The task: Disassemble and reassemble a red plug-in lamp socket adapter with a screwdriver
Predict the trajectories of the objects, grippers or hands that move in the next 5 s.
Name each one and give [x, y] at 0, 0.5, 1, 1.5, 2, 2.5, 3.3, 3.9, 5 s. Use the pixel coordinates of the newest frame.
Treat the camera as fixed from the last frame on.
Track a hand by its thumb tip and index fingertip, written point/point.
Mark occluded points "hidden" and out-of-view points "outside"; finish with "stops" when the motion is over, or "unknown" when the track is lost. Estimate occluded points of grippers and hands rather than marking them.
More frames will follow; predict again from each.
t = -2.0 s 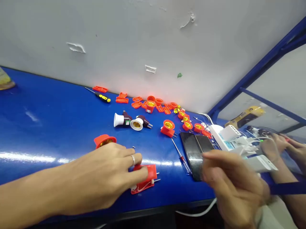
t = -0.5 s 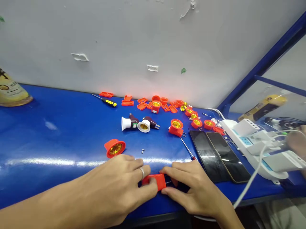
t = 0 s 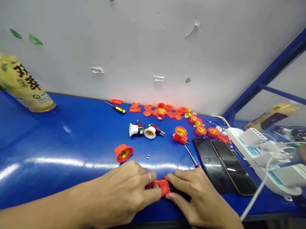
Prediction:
red two-pin plug body: [160, 187] [166, 179] [166, 183] [165, 184] [166, 182] [166, 182] [166, 182] [166, 182] [169, 181]
small silver screw: [149, 155] [149, 155] [149, 155] [149, 155] [149, 155] [148, 158] hidden hidden [202, 178]
right hand: [169, 192]/[165, 185] [174, 185]/[171, 176] [176, 188]/[172, 179] [173, 191]/[171, 179] [176, 190]/[174, 171] unknown

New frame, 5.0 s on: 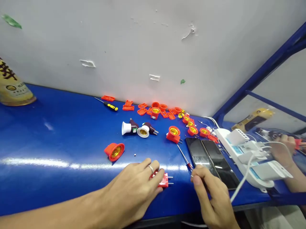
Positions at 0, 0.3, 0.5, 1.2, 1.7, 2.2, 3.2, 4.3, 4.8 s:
red two-pin plug body: [161, 180] [162, 174] [160, 174] [159, 178] [159, 179] [157, 166] [156, 166] [155, 165] [156, 164]
screwdriver with translucent red handle: [189, 165] [189, 165] [189, 165] [189, 165] [189, 165] [189, 165] [184, 154] [173, 140] [177, 143]
small silver screw: [192, 176] [171, 173] [167, 170] [166, 173] [163, 166] [160, 159] [160, 159] [156, 151] [158, 152]
left hand: [160, 182]/[162, 183] [168, 162]/[159, 184] [167, 163]/[159, 182] [168, 167]/[157, 186] [167, 164]/[157, 186] [159, 154]/[159, 177] [157, 154]/[158, 175] [157, 150]/[159, 168] [158, 150]/[158, 171]
right hand: [197, 177]/[191, 182] [174, 175]/[172, 184] [170, 170]/[168, 180] [168, 173]/[166, 186] [164, 167]/[176, 180] [191, 159]/[195, 165] [187, 149]/[185, 154] [174, 131]/[173, 132] [182, 129]/[184, 134]

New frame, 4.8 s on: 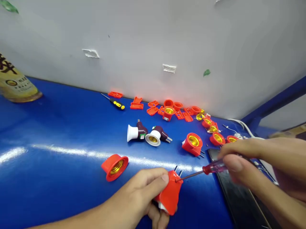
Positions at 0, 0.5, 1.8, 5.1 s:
red two-pin plug body: [170, 192] [172, 201] [171, 197] hidden
screwdriver with translucent red handle: [208, 169] [213, 175] [216, 188] hidden
small silver screw: [176, 181] [179, 189] [178, 185] [177, 190]
left hand: [174, 173]/[173, 206] [179, 179]/[173, 215] [184, 178]/[174, 205] unknown
right hand: [224, 154]/[222, 159] [242, 175]/[220, 149] [211, 173]/[205, 167] [268, 169]/[252, 202]

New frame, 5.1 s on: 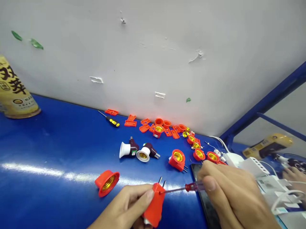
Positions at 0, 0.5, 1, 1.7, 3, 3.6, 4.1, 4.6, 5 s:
red two-pin plug body: hidden [154, 214] [150, 213] [147, 216] [150, 214] [147, 215] stops
red lamp socket with brass thread: [107, 183] [107, 183] [107, 183] [107, 183] [107, 183] [110, 187] [156, 199] [157, 195] [159, 183]
screwdriver with translucent red handle: [190, 187] [189, 194] [201, 167] hidden [182, 168] [187, 177] [195, 193] [172, 207] [173, 205]
small silver screw: [160, 193] [159, 204] hidden hidden hidden hidden hidden hidden hidden
right hand: [206, 173]/[207, 199] [204, 185]/[209, 206] [208, 161]/[216, 180] unknown

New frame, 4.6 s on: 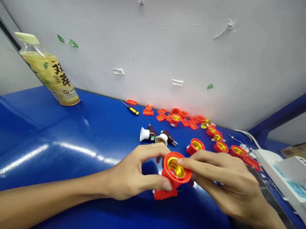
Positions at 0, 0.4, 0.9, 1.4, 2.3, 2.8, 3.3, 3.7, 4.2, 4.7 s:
red lamp socket with brass thread: [176, 169] [179, 159] [176, 161] [171, 172] [173, 164] [163, 176] [162, 180] [164, 169] [165, 168] [164, 176]
screwdriver with translucent red handle: [192, 181] [194, 180] [194, 198] [192, 200] [183, 182] [181, 217] [197, 183] [209, 175] [202, 174] [200, 171]
left hand: [177, 184]/[177, 171] [171, 162]/[180, 169] [175, 152]/[164, 179] [172, 170]/[168, 182] [169, 167]/[170, 169] [169, 196]/[175, 163] [161, 195]/[170, 174] [168, 182]/[171, 162] [170, 181]/[171, 161] [171, 188]/[172, 168]
right hand: [195, 169]/[177, 164] [189, 160]/[180, 163] [180, 164]/[173, 170] [175, 183]/[170, 182] [183, 165]/[176, 167] [179, 186]/[168, 183] [193, 162]/[186, 160] [195, 161]/[189, 165] [195, 160]/[189, 165] [191, 160]/[186, 162]

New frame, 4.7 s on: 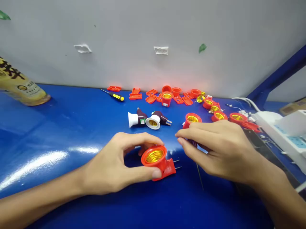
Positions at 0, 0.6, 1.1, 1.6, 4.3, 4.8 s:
red lamp socket with brass thread: [154, 160] [156, 156] [160, 168] [158, 169] [167, 172] [165, 172]
screwdriver with translucent red handle: [195, 146] [196, 146] [196, 146] [192, 146] hidden [156, 162]
left hand: [164, 170]/[164, 149] [165, 163]/[165, 147] [168, 182]/[170, 154] [147, 169]/[167, 155] [159, 179]/[155, 174] [157, 177]/[157, 171]

